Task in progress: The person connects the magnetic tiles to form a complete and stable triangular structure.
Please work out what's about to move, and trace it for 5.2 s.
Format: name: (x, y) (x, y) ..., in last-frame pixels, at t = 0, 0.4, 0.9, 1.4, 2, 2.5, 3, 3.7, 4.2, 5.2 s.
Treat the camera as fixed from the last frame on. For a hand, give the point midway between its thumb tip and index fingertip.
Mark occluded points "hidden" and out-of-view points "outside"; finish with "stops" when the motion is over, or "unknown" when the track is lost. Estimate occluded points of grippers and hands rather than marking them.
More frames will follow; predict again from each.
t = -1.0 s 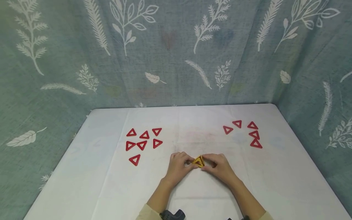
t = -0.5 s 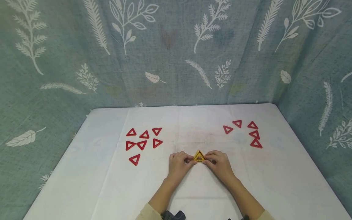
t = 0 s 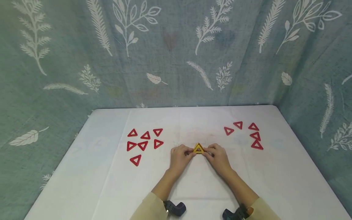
yellow magnetic tile pyramid: (199, 149) (198, 142) (197, 132) (197, 126) (196, 123) stops
left hand: (188, 152) (188, 144) (186, 135) (185, 128) (185, 127) (185, 132) (184, 141) (162, 145) (138, 156) (133, 162)
right hand: (196, 151) (196, 143) (195, 134) (194, 128) (195, 126) (196, 129) (199, 135) (213, 135) (217, 133) (220, 134)

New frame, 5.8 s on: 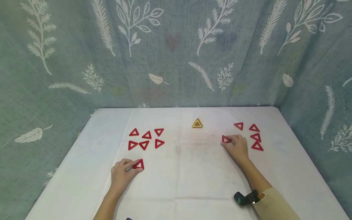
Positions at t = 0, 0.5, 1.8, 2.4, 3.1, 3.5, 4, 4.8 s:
red and yellow triangle tile: (139, 165) (139, 165) (172, 159) (184, 158) (194, 159) stops
red and yellow triangle tile: (225, 140) (223, 144) (212, 156) (204, 157) stops
left hand: (134, 164) (134, 165) (168, 157) (179, 157) (190, 158) (190, 157) (189, 156) (166, 147)
right hand: (218, 140) (214, 145) (203, 157) (196, 157) stops

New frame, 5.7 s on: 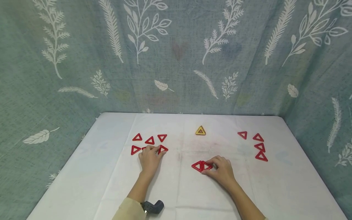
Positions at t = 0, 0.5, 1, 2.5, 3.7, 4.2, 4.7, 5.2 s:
red and yellow triangle tile: (163, 150) (168, 151) (175, 155) (191, 159) stops
left hand: (156, 149) (162, 151) (167, 154) (184, 157) (172, 158) (159, 147) (157, 138) (155, 139)

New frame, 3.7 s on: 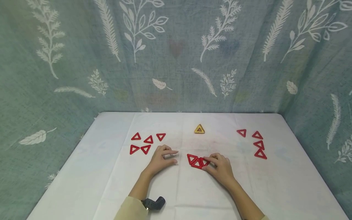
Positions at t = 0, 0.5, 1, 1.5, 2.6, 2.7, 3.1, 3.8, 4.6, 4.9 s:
red and yellow triangle tile: (146, 149) (146, 149) hidden hidden (145, 150) (145, 151) (146, 157) (155, 164) (169, 167) (173, 167)
left hand: (171, 156) (158, 146) (156, 137) (154, 138) (140, 143) (140, 145) (143, 154) (152, 162) (166, 166) (169, 167)

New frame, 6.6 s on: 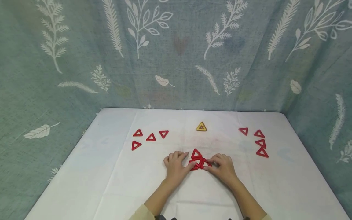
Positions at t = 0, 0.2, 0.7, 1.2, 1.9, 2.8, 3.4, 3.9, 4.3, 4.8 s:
red and yellow triangle tile: (206, 164) (206, 163) (206, 164) (206, 164) (205, 164) (201, 165) (200, 168) (197, 169) stops
red and yellow triangle tile: (196, 155) (196, 154) (195, 156) (195, 156) (195, 157) (197, 162) (196, 163) stops
left hand: (186, 157) (185, 152) (187, 154) (187, 155) (188, 156) (189, 161) (189, 160) (185, 161) (181, 167) (181, 166)

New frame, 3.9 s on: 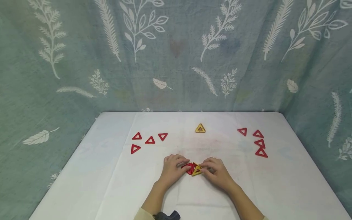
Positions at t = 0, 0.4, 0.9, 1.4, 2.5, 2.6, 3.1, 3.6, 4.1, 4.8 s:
red and yellow triangle tile: (197, 170) (197, 171) (197, 171) (196, 171) (196, 164) (196, 163) (200, 156) (201, 147) (200, 141) (201, 138)
left hand: (184, 164) (180, 169) (180, 168) (184, 167) (185, 165) (186, 164) (189, 157) (190, 148) (190, 142) (188, 140)
right hand: (194, 168) (193, 169) (193, 170) (194, 171) (194, 167) (195, 165) (198, 158) (198, 148) (198, 142) (200, 139)

